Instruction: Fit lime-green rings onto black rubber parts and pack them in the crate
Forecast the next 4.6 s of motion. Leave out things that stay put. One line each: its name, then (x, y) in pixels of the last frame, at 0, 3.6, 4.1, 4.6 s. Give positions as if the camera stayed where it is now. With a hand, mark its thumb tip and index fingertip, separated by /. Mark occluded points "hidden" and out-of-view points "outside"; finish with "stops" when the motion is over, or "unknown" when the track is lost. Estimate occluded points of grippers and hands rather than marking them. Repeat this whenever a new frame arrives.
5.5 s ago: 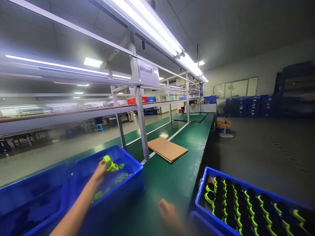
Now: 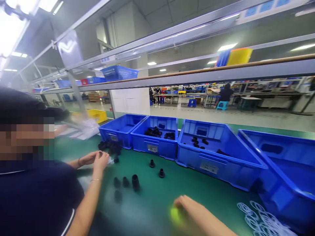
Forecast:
left hand: (104, 148)/(107, 154) outside/(304, 168) (207, 158)/(203, 155) (206, 160)/(202, 156)

